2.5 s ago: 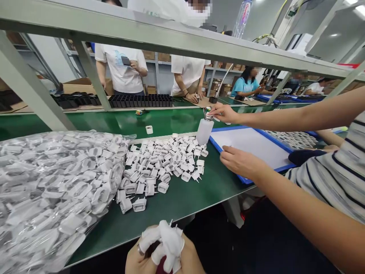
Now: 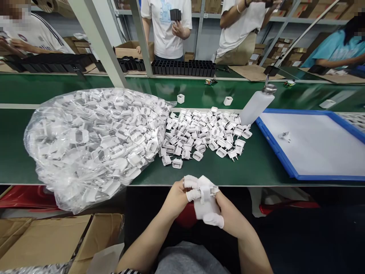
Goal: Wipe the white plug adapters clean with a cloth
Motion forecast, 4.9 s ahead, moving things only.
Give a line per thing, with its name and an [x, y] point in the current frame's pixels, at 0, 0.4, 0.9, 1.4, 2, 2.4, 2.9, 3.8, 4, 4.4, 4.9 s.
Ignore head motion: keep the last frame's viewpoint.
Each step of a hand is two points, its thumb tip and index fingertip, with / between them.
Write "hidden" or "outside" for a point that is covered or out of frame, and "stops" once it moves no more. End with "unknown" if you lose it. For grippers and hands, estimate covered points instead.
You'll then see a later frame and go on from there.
white wiping cloth: [204, 202] [202, 186] [195, 193] [195, 196] [216, 194] [214, 209] [205, 205] [203, 203] [203, 229] [200, 206] [242, 200]
white plug adapter: [205, 191] [200, 180] [192, 177] [189, 179] [187, 190] [191, 197] [190, 196] [190, 202] [194, 199] [190, 199] [259, 156]
left hand: [204, 193]/[203, 192] [198, 183]/[198, 184] [191, 177]/[193, 180] [190, 179]/[192, 180] [184, 193]/[187, 198] [196, 202]/[193, 217] [191, 201]/[193, 210] [186, 205]/[190, 208] [186, 202]/[189, 210] [184, 202]/[186, 209] [233, 163]/[232, 170]
right hand: [202, 208]/[198, 177] [196, 193]/[201, 174] [204, 183]/[198, 178] [196, 192]/[191, 185] [216, 187]/[212, 185] [205, 208]/[196, 207] [203, 208]/[197, 216] [200, 209]/[191, 198] [207, 218]/[194, 211] [207, 211]/[190, 211] [240, 203]/[232, 192]

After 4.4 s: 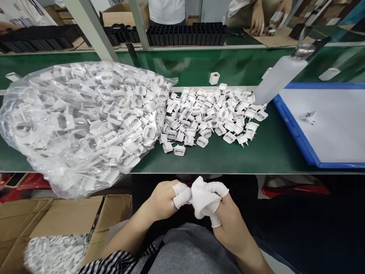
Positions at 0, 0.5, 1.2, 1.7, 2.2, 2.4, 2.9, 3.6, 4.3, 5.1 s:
white wiping cloth: [204, 198] [251, 192] [284, 189] [237, 187] [236, 183] [244, 178] [231, 180] [233, 176] [269, 182] [241, 180]
white plug adapter: [191, 197] [233, 153] [311, 126] outside stops
left hand: [186, 194]/[188, 199] [244, 151]/[243, 159] [289, 189]/[299, 188] [244, 172]/[237, 171] [239, 172]/[241, 172] [242, 184]/[248, 186] [231, 161]/[224, 163] [231, 177]/[226, 170] [220, 183]/[218, 177] [219, 172]/[221, 153]
right hand: [212, 204]/[193, 203] [250, 195]/[241, 182] [272, 190]/[267, 184] [237, 185]/[226, 180] [244, 192]/[235, 190] [258, 190]/[264, 164] [233, 195]/[227, 194] [239, 176]/[234, 162] [264, 174]/[262, 175] [235, 183]/[239, 167]

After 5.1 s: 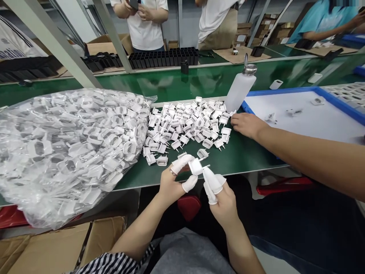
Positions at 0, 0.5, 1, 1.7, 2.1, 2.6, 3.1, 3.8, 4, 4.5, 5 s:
white wiping cloth: [212, 181] [203, 183] [204, 190] [203, 193] [204, 185] [208, 183] [205, 183] [198, 194] [210, 190] [199, 195] [195, 193]
white plug adapter: [196, 166] [193, 171] [183, 171] [185, 176] [184, 176] [188, 175] [189, 172] [184, 180] [181, 182] [184, 187] [178, 177]
left hand: [195, 176]/[194, 158] [195, 182]/[194, 168] [187, 182]/[193, 178] [193, 191]/[192, 169] [186, 175]/[195, 173] [191, 182]/[194, 168] [190, 174]/[198, 177] [185, 167]/[193, 189] [184, 167]/[192, 191] [187, 174]/[191, 199] [179, 170]/[191, 183]
right hand: [210, 185]/[206, 169] [210, 192]/[192, 173] [200, 188]/[192, 181] [199, 192]/[191, 184] [203, 187]/[193, 179] [204, 186]/[193, 181] [202, 186]/[192, 183] [195, 197]/[186, 192] [202, 195]/[196, 183] [197, 199]/[186, 195] [194, 196]/[187, 184]

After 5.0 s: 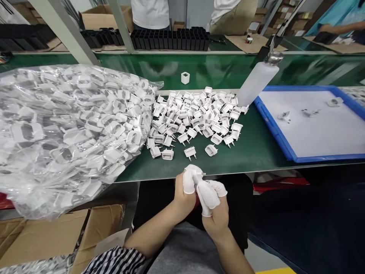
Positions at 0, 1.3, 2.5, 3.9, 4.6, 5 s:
white wiping cloth: [208, 193] [272, 176] [253, 178] [228, 179] [226, 184] [224, 177]
white plug adapter: [197, 177] [242, 149] outside stops
white plug adapter: hidden hidden [229, 136] [217, 172] [220, 174] [216, 170]
left hand: [191, 167]/[201, 181] [256, 140]/[247, 159] [225, 141]/[226, 142] [218, 174]/[221, 162] [224, 178]/[222, 165] [222, 187]/[216, 161]
right hand: [204, 196]/[200, 184] [262, 172]/[262, 168] [244, 175]/[240, 171] [220, 179]/[214, 169] [218, 183]/[229, 170] [223, 182]/[218, 162]

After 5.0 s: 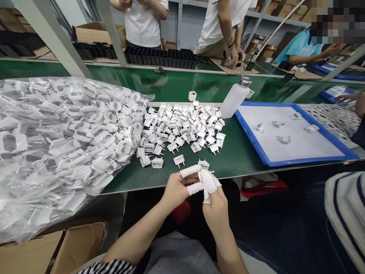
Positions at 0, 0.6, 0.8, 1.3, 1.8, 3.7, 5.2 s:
white wiping cloth: [209, 182] [210, 184] [212, 188] [222, 193] [222, 192] [283, 136] [214, 185]
white plug adapter: [202, 175] [199, 171] [197, 173] [203, 187] [206, 190] [275, 141] [285, 119]
white plug adapter: [179, 160] [179, 160] [179, 160] [179, 160] [179, 160] [176, 152] [203, 185]
left hand: [207, 191]/[202, 167] [202, 184]/[195, 164] [198, 178]/[196, 164] [201, 196]/[203, 176] [202, 201]/[204, 179] [181, 158]/[180, 158] [196, 177]/[209, 171]
right hand: [208, 187]/[203, 168] [209, 191]/[204, 168] [210, 192]/[209, 175] [212, 193]/[206, 191] [217, 192]/[213, 193] [262, 135]/[260, 131] [204, 183]/[204, 175]

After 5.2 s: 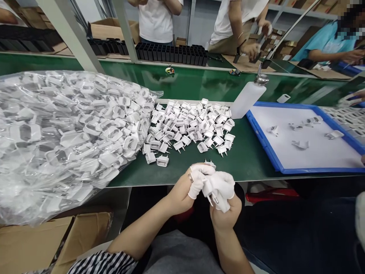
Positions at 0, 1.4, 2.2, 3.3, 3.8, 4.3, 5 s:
white wiping cloth: [221, 190] [211, 197] [228, 203] [233, 181] [265, 164] [319, 161] [211, 194]
white plug adapter: [209, 188] [204, 180] [209, 188] [224, 178] [260, 162] [303, 145] [303, 145]
white plug adapter: hidden hidden hidden hidden [197, 145] [208, 164] [203, 179]
left hand: [202, 179]/[216, 174] [200, 173]/[207, 171] [198, 190]/[209, 180] [227, 178]/[227, 179] [203, 152]/[201, 149] [211, 175]/[210, 152] [209, 190]/[207, 172]
right hand: [211, 186]/[211, 178] [203, 191]/[203, 185] [224, 202]/[226, 190] [224, 181]/[223, 170] [240, 135]/[236, 136] [293, 152]/[278, 150] [208, 194]/[202, 175]

